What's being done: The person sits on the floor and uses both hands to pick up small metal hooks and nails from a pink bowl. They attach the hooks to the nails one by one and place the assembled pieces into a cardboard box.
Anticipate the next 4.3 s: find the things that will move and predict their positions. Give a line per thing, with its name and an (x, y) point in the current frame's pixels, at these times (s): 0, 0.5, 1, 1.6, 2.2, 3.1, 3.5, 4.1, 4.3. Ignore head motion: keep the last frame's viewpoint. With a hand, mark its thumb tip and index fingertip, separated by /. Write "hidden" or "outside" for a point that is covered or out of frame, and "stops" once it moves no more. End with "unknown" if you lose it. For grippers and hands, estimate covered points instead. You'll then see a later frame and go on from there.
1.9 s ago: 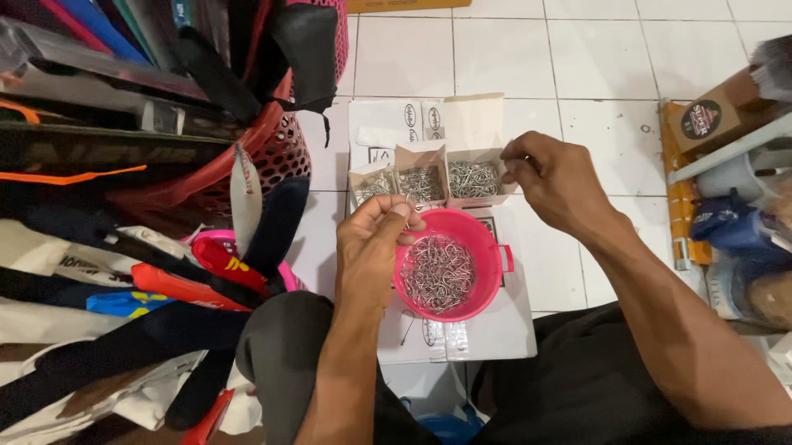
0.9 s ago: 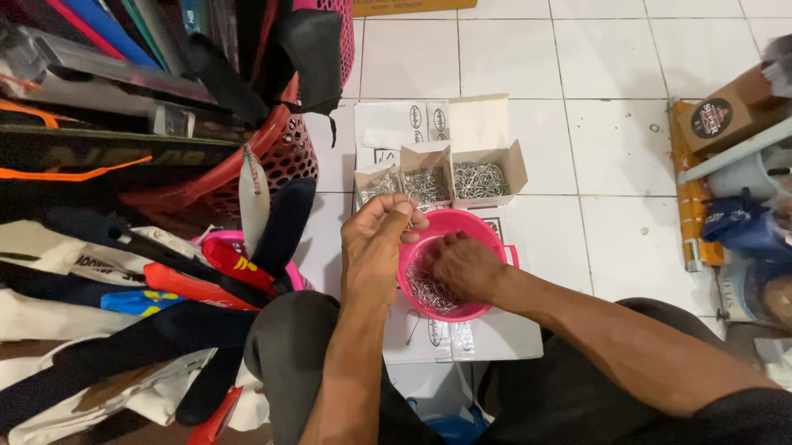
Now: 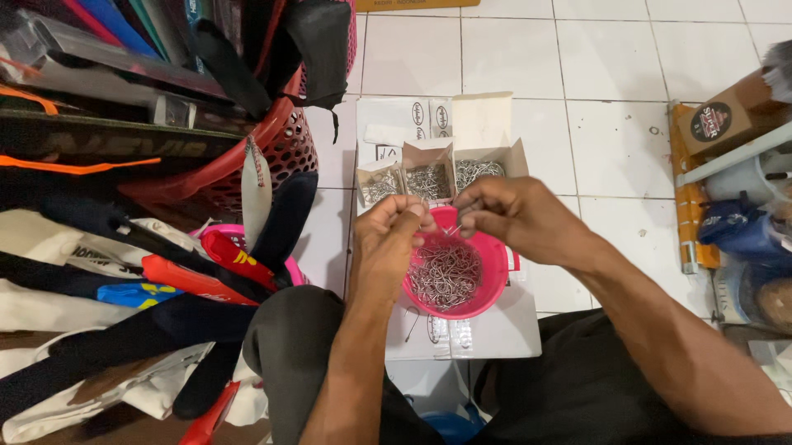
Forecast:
small bunch of silver fishing hooks: (424, 215) (448, 240) (445, 235) (448, 228) (447, 219) (447, 203) (448, 204) (443, 203) (400, 195)
silver fishing hook: (453, 227) (456, 224) (467, 245) (460, 242) (470, 223) (457, 205) (455, 205) (448, 206) hidden
left hand: (419, 209)/(427, 209) (442, 221)/(451, 223) (445, 228)/(454, 229) (441, 222)/(451, 223) (448, 235)/(459, 235) (447, 208)/(454, 200) (446, 212)/(454, 207) (439, 209)/(447, 205) (398, 201)/(405, 195)
right hand: (465, 223)/(452, 212) (468, 215)/(457, 203) (492, 240)/(478, 246) (482, 248)/(469, 244) (486, 230)/(472, 219) (459, 218)/(465, 195) (452, 226)/(455, 206) (450, 224)/(448, 203) (464, 195)/(458, 179)

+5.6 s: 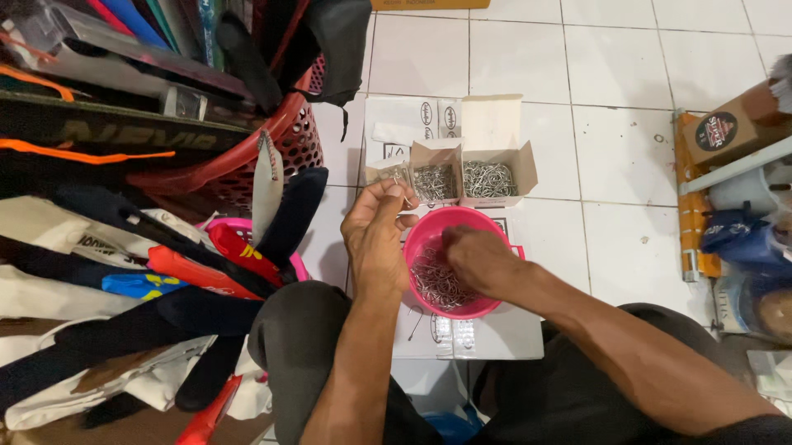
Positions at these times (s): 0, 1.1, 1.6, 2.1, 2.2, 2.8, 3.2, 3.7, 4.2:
small bunch of silver fishing hooks: (405, 195) (459, 229) (439, 222) (429, 210) (423, 205) (418, 203) (417, 205) (425, 205) (432, 213)
left hand: (399, 190)/(403, 186) (458, 223)/(466, 222) (434, 209)/(440, 206) (426, 204)/(432, 201) (419, 198)/(426, 195) (414, 196)/(420, 192) (415, 196)/(421, 192) (423, 200)/(428, 196) (429, 206)/(435, 204)
right hand: (454, 261)/(460, 266) (478, 219)/(468, 209) (515, 177)/(509, 169) (514, 165)/(507, 155) (501, 174)/(493, 165) (443, 271)/(440, 269) (457, 248)/(451, 250) (465, 244)/(461, 249) (467, 240)/(456, 243)

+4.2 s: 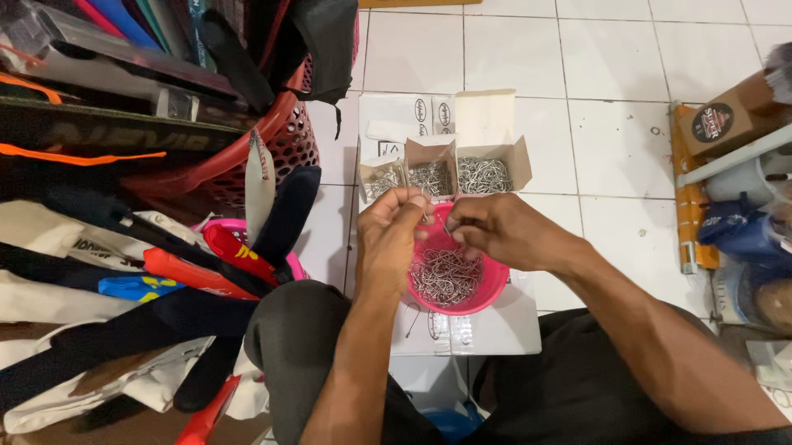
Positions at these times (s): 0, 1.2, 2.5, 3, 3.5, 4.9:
small bunch of silver fishing hooks: (424, 209) (447, 224) (406, 200) (399, 198) (397, 198) (446, 223)
silver fishing hook: (450, 231) (458, 211) hidden hidden hidden hidden
left hand: (421, 203)/(428, 201) (447, 216)/(455, 218) (402, 193)/(408, 188) (392, 189)/(398, 183) (393, 189)/(397, 182) (441, 231)/(453, 231)
right hand: (460, 236)/(449, 239) (471, 215)/(458, 208) (457, 176)/(456, 175) (460, 249)/(444, 239) (442, 257)/(448, 264) (486, 229)/(474, 233)

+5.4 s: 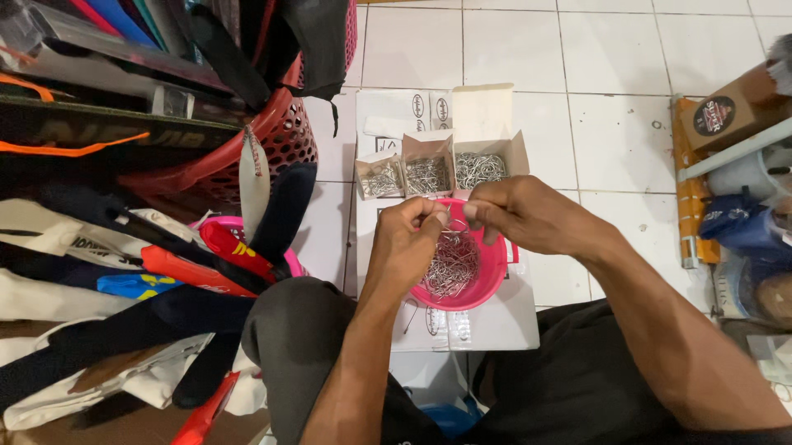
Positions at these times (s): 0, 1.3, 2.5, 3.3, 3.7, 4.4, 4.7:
silver fishing hook: (462, 226) (473, 218) (488, 212) (495, 209) (495, 208) (494, 202) (491, 200)
left hand: (440, 226)/(452, 224) (439, 227)/(452, 224) (451, 210)/(460, 206) (447, 210)/(453, 206) stops
right hand: (470, 209)/(473, 230) (486, 217)/(485, 224) (500, 206)/(500, 215) (501, 198)/(502, 210) (501, 199)/(503, 211) (498, 194)/(498, 205) (496, 186)/(488, 194)

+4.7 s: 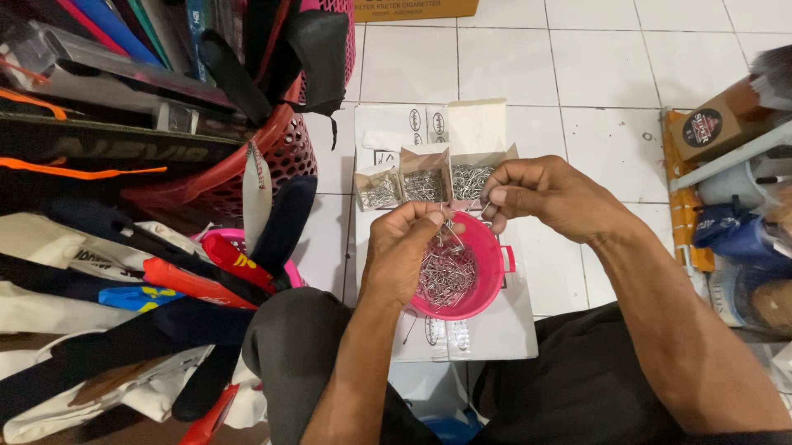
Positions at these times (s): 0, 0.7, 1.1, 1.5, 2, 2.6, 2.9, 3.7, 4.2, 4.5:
small bunch of silver fishing hooks: (448, 231) (453, 234) (454, 233) (452, 231) (455, 235) (465, 244) stops
silver fishing hook: (486, 210) (487, 213) (486, 214) (486, 212) (483, 214) (481, 228) stops
left hand: (442, 218)/(449, 213) (447, 222)/(457, 221) (451, 222)/(460, 218) (448, 218)/(456, 215) (450, 222)/(460, 219) (463, 239)/(473, 235) stops
right hand: (491, 197)/(483, 204) (491, 201)/(480, 204) (490, 199)/(476, 200) (491, 201)/(478, 200) (486, 204)/(481, 206) (481, 219)/(481, 221) (476, 224)/(477, 226) (478, 219)/(477, 222) stops

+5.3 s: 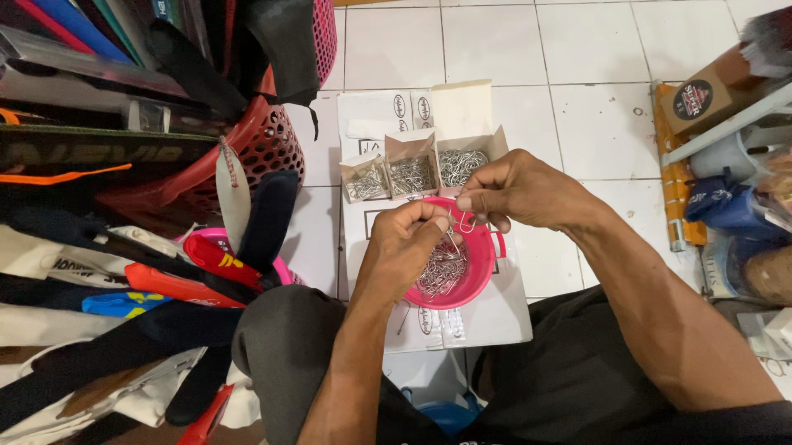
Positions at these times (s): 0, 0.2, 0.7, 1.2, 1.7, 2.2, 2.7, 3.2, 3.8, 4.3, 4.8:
small bunch of silver fishing hooks: (449, 234) (449, 234) (448, 232) (443, 228) (439, 225) (436, 222) stops
silver fishing hook: (465, 222) (465, 223) (467, 219) (470, 214) (470, 211) (467, 205) (465, 210) stops
left hand: (445, 227)/(456, 220) (445, 226)/(456, 219) (443, 222)/(452, 216) (442, 218)/(452, 213) (435, 217)/(444, 213) (430, 212)/(437, 207) (430, 211)/(437, 207) (432, 212)/(437, 210) (430, 213)/(436, 208) (428, 213)/(436, 208) (425, 210)/(431, 204)
right hand: (462, 206)/(463, 213) (462, 207)/(463, 214) (464, 206)/(461, 211) (470, 205)/(468, 210) (477, 201)/(470, 203) (477, 200)/(465, 197) (478, 206)/(466, 205) stops

